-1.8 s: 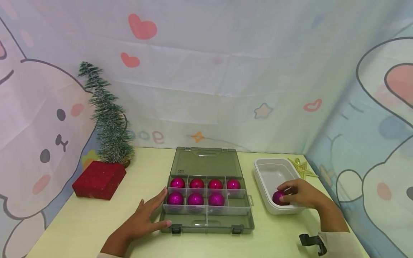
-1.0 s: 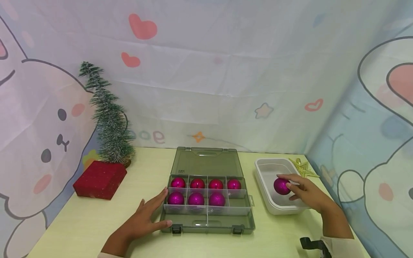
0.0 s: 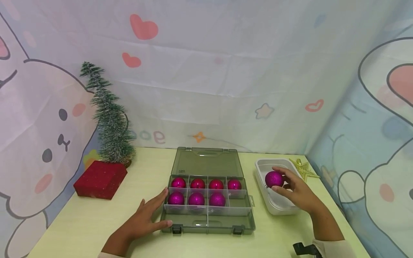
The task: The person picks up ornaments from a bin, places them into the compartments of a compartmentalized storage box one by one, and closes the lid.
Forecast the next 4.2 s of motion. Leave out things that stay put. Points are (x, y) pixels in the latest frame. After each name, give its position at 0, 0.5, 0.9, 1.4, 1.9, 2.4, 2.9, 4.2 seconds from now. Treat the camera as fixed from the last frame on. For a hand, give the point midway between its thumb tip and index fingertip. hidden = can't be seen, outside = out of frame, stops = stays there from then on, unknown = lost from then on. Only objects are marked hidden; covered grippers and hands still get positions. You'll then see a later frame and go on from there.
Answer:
magenta ball ornament: (274, 180) (256, 186) (246, 190) (239, 196) (237, 198) (236, 202) stops
right hand: (266, 176) (251, 183) (242, 186) (236, 192) (235, 193) (234, 194) (234, 194) (238, 176)

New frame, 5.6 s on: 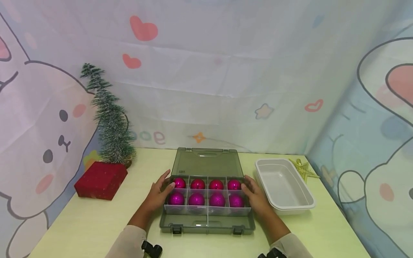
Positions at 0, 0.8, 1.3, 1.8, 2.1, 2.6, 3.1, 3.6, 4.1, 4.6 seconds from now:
left hand: (173, 174) (173, 175) (173, 174) (172, 174) (172, 173) (172, 172) (170, 168) (164, 170) (163, 180) (165, 191)
right hand: (239, 176) (239, 178) (239, 178) (240, 176) (239, 176) (240, 172) (243, 169) (247, 171) (248, 181) (243, 194)

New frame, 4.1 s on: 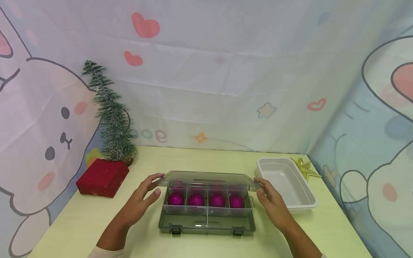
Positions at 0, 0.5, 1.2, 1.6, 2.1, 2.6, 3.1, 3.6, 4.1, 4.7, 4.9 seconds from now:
translucent gray compartment storage box with hinged lid: (208, 201) (207, 201) (208, 194) stops
left hand: (165, 178) (166, 189) (171, 196) (173, 199) (175, 201) (177, 204) (177, 206) stops
right hand: (250, 180) (244, 193) (238, 204) (238, 206) (238, 207) (238, 210) stops

